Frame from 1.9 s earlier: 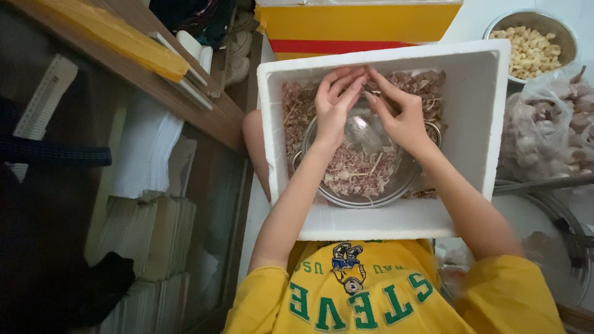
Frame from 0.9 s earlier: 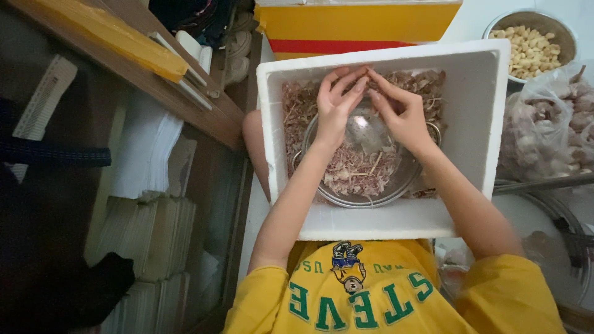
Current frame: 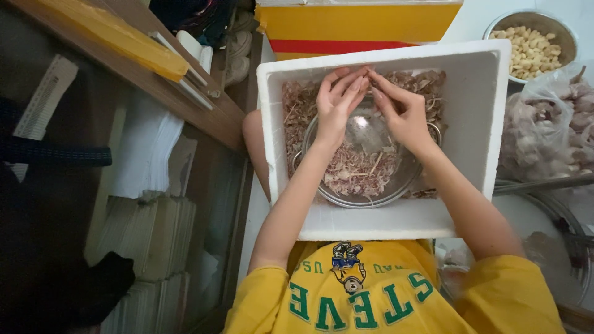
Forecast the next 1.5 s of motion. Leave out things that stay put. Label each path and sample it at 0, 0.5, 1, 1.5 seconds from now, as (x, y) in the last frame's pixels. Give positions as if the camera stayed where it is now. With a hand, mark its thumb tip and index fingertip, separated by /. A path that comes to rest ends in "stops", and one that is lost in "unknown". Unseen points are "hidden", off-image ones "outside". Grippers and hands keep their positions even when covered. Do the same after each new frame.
small wooden-handled knife: (390, 103) (382, 98) (390, 103) (399, 95)
right hand: (372, 93)/(367, 71) (371, 97)/(368, 76) (372, 92)/(367, 74) (378, 87)/(380, 69)

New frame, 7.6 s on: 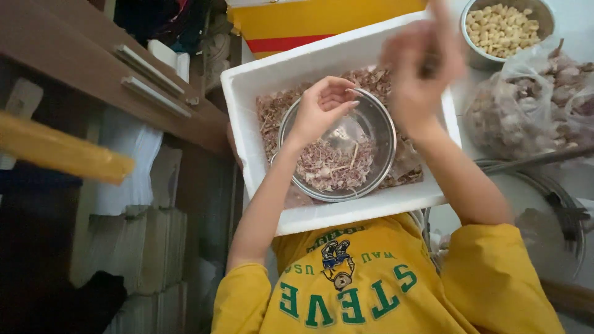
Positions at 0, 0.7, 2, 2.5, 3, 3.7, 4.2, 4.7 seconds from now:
small wooden-handled knife: (429, 63) (355, 93) (345, 108) stops
left hand: (357, 105)/(353, 87) (334, 102)/(337, 84) (328, 105)/(331, 91) stops
right hand: (434, 54)/(426, 27) (350, 102)/(338, 82) (343, 117)/(331, 89) (346, 115)/(330, 89) stops

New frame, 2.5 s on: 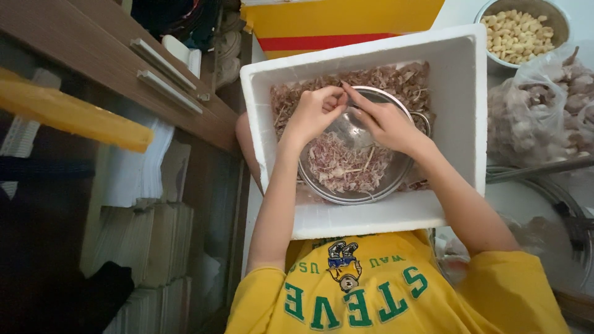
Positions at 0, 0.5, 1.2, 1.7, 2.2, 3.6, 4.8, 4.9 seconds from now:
small wooden-handled knife: (356, 108) (356, 107) (357, 107) (359, 107) (361, 108) (363, 107) (375, 103) (373, 100)
left hand: (345, 106)/(347, 91) (343, 107)/(346, 92) (345, 106)/(346, 92) (346, 106)/(347, 92) (345, 106)/(348, 93) (348, 106)/(349, 93) (347, 98)/(350, 70) (347, 97)/(352, 75)
right hand: (358, 116)/(344, 89) (360, 113)/(345, 90) (361, 112)/(346, 89) (361, 112)/(345, 89) (362, 112)/(346, 88) (361, 108)/(345, 91) (361, 104)/(356, 77) (360, 105)/(357, 77)

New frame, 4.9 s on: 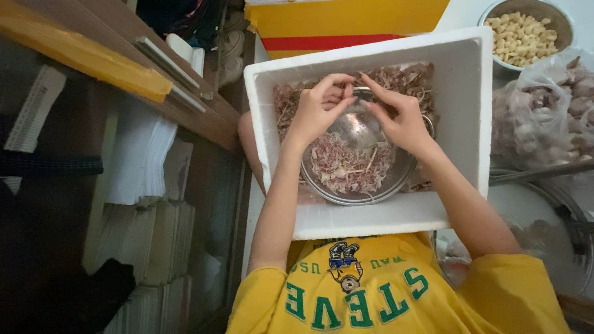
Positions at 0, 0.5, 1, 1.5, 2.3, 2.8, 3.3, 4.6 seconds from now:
left hand: (351, 98)/(356, 76) (351, 100)/(353, 81) (354, 103)/(353, 84) (353, 101)/(353, 84) (363, 100)/(353, 89) (365, 99)/(356, 91) (364, 100)/(354, 93) (362, 97)/(359, 85)
right hand: (364, 105)/(361, 78) (362, 109)/(353, 84) (362, 106)/(352, 86) (363, 105)/(354, 86) (364, 104)/(358, 85) (370, 103)/(362, 88) stops

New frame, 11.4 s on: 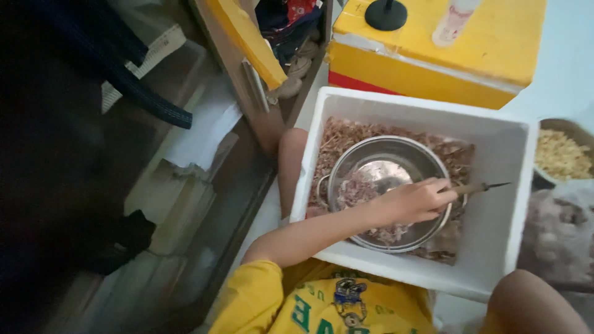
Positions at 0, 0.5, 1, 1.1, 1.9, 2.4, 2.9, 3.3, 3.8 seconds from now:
small wooden-handled knife: (471, 188) (465, 193) (453, 169) (448, 150) (456, 136) (444, 144) (428, 142) (425, 150) (426, 154)
garlic clove: hidden hidden hidden hidden (438, 172) (418, 139) (406, 135) stops
left hand: (438, 212)/(450, 202) (431, 214)/(444, 204) (424, 195)/(433, 187) (428, 181)/(430, 174) (439, 185)/(443, 161) (421, 149)/(422, 127) (409, 144)/(412, 125) stops

